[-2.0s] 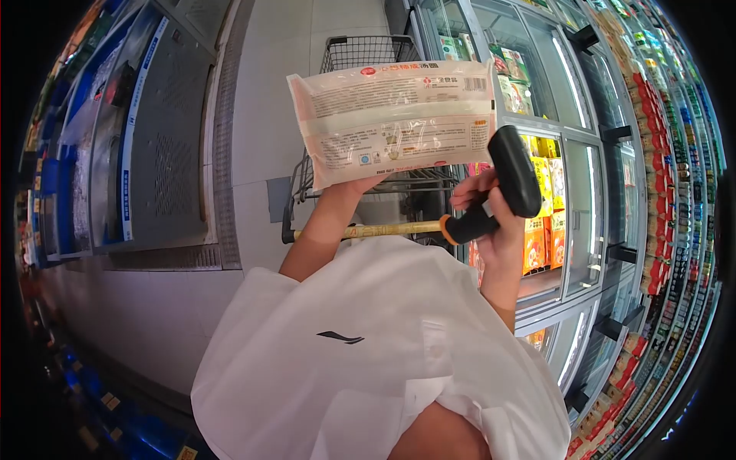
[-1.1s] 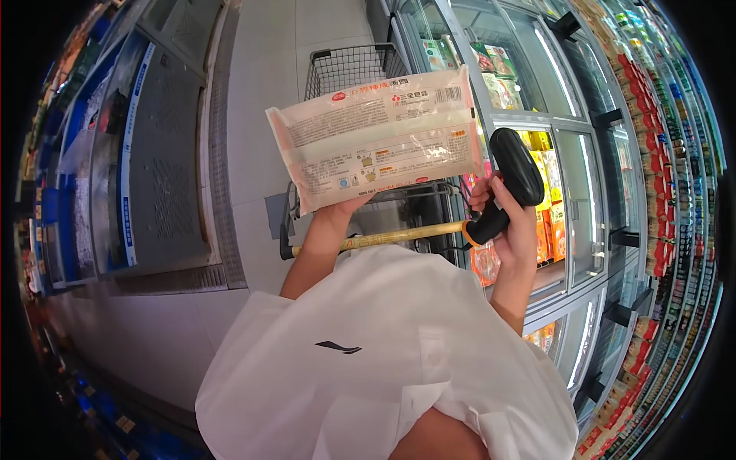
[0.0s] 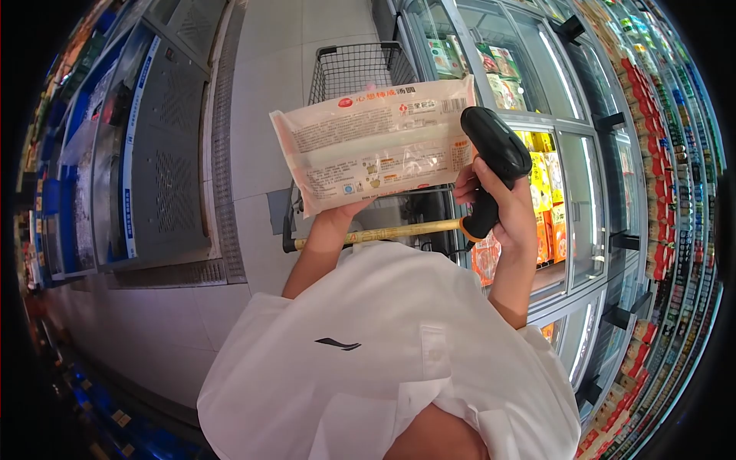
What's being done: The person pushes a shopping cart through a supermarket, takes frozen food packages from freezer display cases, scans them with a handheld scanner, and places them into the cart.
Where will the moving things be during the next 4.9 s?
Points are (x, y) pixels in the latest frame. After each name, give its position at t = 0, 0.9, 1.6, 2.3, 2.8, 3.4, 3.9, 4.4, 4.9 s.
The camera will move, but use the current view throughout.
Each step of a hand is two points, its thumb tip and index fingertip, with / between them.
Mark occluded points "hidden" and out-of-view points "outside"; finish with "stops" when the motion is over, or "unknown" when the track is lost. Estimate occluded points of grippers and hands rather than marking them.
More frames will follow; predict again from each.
black handheld barcode scanner: (495, 155) (492, 152) (479, 150) (438, 131) (414, 107) (398, 143) (514, 131) (558, 251) (568, 260)
red-orange frozen food package with pale back: (377, 144) (381, 147) (378, 147) (425, 152) (375, 132) (371, 153) (381, 147) (414, 156) (414, 156)
left hand: (317, 150)/(360, 132) (321, 152)/(366, 136) (320, 150)/(362, 135) (392, 135)/(394, 124) (337, 122)/(334, 122) (350, 157)/(343, 154) (369, 167)/(365, 169) (546, 211)/(542, 210) (567, 219)/(567, 209)
right hand: (477, 162)/(470, 157) (475, 162)/(471, 156) (455, 161)/(452, 157) (402, 153)/(423, 140) (407, 122)/(412, 121) (392, 151)/(396, 151) (505, 139)/(501, 145) (552, 248)/(551, 250) (567, 254)/(566, 258)

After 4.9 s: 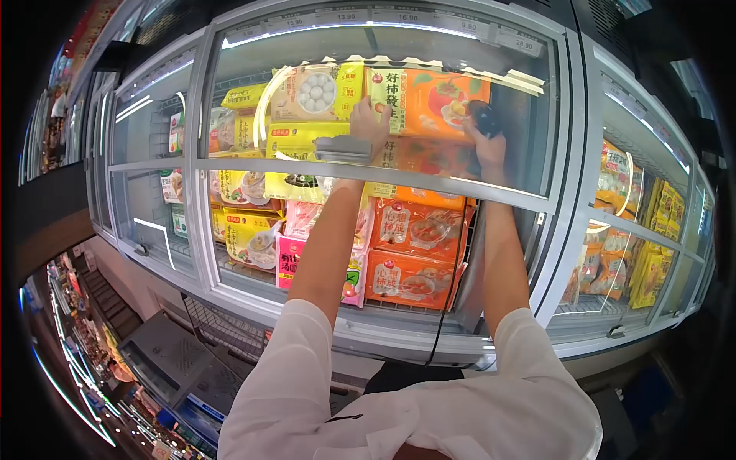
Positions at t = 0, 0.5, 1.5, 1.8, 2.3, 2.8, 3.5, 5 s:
black handheld barcode scanner: (484, 118) (484, 160) outside outside outside outside outside outside
orange and cream persimmon-print food package: (427, 103) (421, 155) (259, 453) outside outside outside (231, 452) (228, 445)
left hand: (389, 108)/(369, 97) (390, 150)/(385, 150) outside/(226, 453) outside outside outside outside/(230, 452) (237, 459)/(225, 445)
right hand: (469, 122)/(480, 119) (465, 168)/(474, 163) outside outside outside outside outside outside

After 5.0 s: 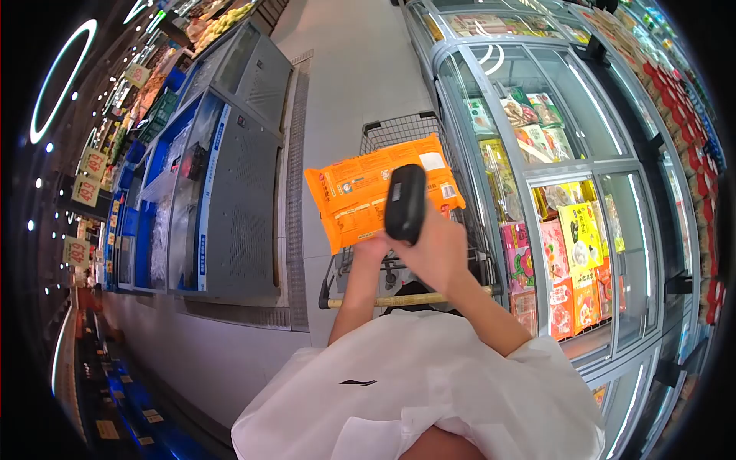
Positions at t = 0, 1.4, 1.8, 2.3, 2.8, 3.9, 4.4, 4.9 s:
black handheld barcode scanner: (405, 205) (437, 189) (588, 240) (638, 269) (623, 269) (498, 239) (463, 193) (446, 126)
wire shopping cart with yellow handle: (403, 213) (403, 213) (403, 213) (403, 213) (428, 205) (387, 190) (365, 162) (366, 116)
orange and cream persimmon-print food package: (379, 191) (417, 201) (424, 203) (424, 203) (427, 208) (409, 195) (399, 174) (392, 137)
sliding glass freezer lid: (630, 253) (630, 253) (630, 253) (640, 257) (616, 263) (595, 263) stops
left hand: (355, 204)/(382, 187) (398, 217)/(393, 215) (379, 221)/(381, 223) (381, 242)/(378, 245) (382, 264)/(375, 253) (348, 249)/(344, 250) (326, 211)/(322, 217) (298, 102)/(301, 110)
right hand: (388, 235)/(416, 210) (428, 201)/(439, 205) (561, 255)/(575, 251) (628, 275)/(639, 271) (613, 279)/(624, 280) (477, 246)/(502, 248) (460, 211)/(470, 201) (436, 140)/(450, 132)

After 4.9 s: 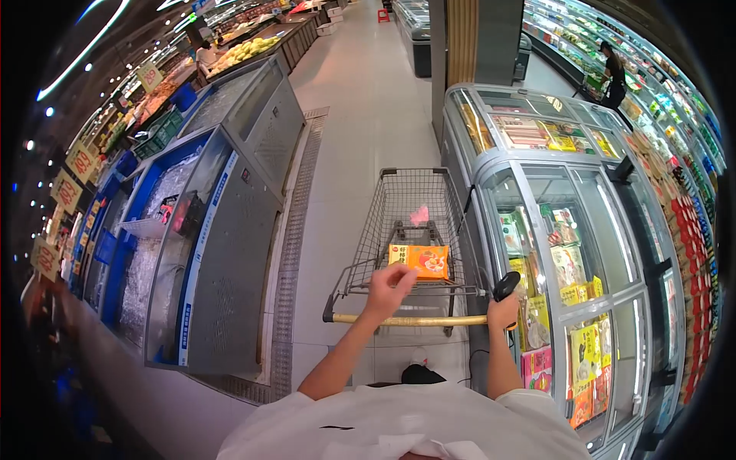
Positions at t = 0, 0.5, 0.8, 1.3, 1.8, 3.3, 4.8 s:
black handheld barcode scanner: (506, 287) (488, 223) (478, 194) (464, 157) (444, 116) (413, 52) (455, 50)
wire shopping cart with yellow handle: (414, 253) (402, 215) (397, 194) (393, 167) (389, 126) (400, 68) (461, 63)
orange and cream persimmon-print food package: (419, 262) (406, 223) (401, 206) (396, 179) (391, 133) (400, 71) (458, 65)
left hand: (408, 280)/(407, 288) (314, 95)/(375, 97) (296, 34)/(317, 37) (364, 13)/(363, 10) (351, 110)/(346, 113) (372, 51)/(367, 55) (439, 41)/(436, 42)
right hand: (494, 300)/(510, 295) (478, 236)/(493, 230) (467, 207)/(483, 199) (455, 167)/(468, 160) (436, 123)/(445, 119) (414, 54)/(416, 51) (451, 50)/(455, 50)

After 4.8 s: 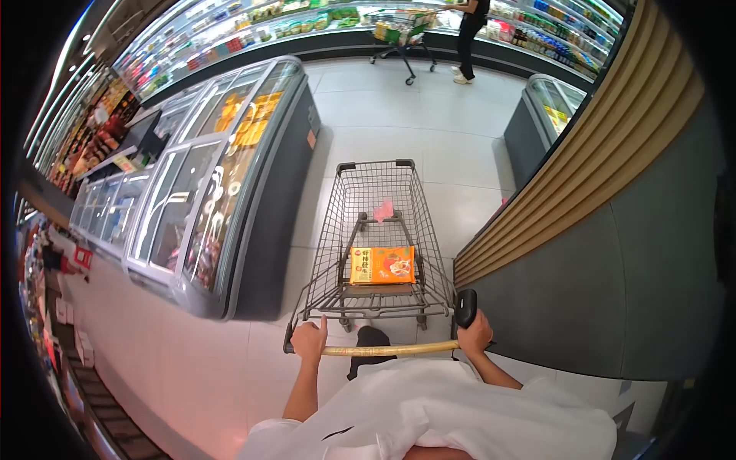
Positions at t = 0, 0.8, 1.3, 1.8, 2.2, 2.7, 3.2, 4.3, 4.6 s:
black handheld barcode scanner: (466, 309) (470, 161) (486, 122) (495, 98) (493, 77) (488, 62) (490, 55) (524, 60) (539, 65)
wire shopping cart with yellow handle: (379, 255) (420, 118) (445, 88) (454, 70) (463, 57) (468, 45) (479, 42) (523, 50) (536, 55)
orange and cream persimmon-print food package: (382, 266) (419, 124) (444, 91) (453, 72) (463, 58) (467, 46) (478, 42) (521, 50) (534, 56)
left hand: (324, 321)/(316, 332) (365, 141)/(354, 151) (407, 95)/(396, 102) (431, 76)/(419, 79) (438, 60)/(430, 63) (442, 42)/(436, 44) (454, 36)/(448, 37) (504, 42)/(499, 42) (517, 47)/(513, 46)
right hand: (465, 324)/(475, 314) (470, 170)/(476, 165) (484, 126)/(489, 124) (491, 100)/(496, 100) (492, 79)/(495, 78) (487, 64)/(490, 62) (488, 56)/(491, 55) (521, 59)/(524, 60) (536, 65)/(538, 65)

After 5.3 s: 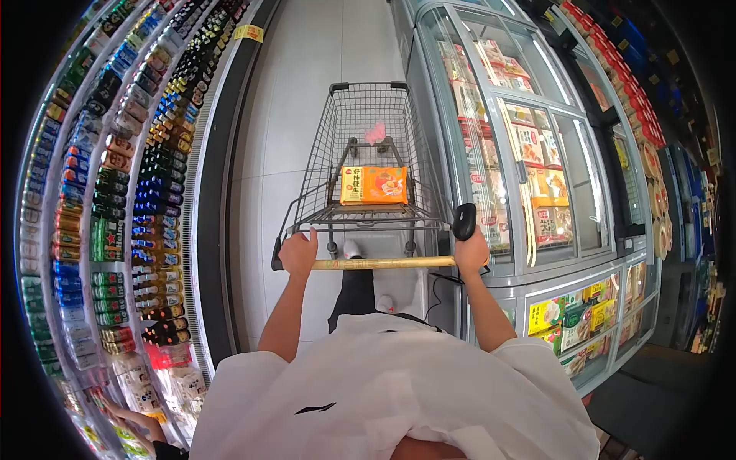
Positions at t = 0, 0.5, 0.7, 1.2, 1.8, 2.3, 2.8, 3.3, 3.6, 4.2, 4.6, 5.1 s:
black handheld barcode scanner: (465, 223) (443, 112) (436, 76) (422, 16) outside outside outside outside outside outside outside outside
wire shopping cart with yellow handle: (371, 175) (372, 107) (373, 85) (368, 42) (366, 9) outside outside outside outside outside stops
orange and cream persimmon-print food package: (374, 185) (375, 121) (375, 99) (370, 55) (368, 20) (368, 0) outside outside outside outside outside hidden
left hand: (312, 231)/(306, 244) (312, 112)/(302, 122) (316, 78)/(308, 87) (328, 18)/(321, 26) outside outside outside outside outside outside outside outside
right hand: (462, 240)/(471, 233) (442, 123)/(449, 120) (435, 86)/(441, 82) (423, 22)/(427, 19) outside outside outside outside outside outside outside outside

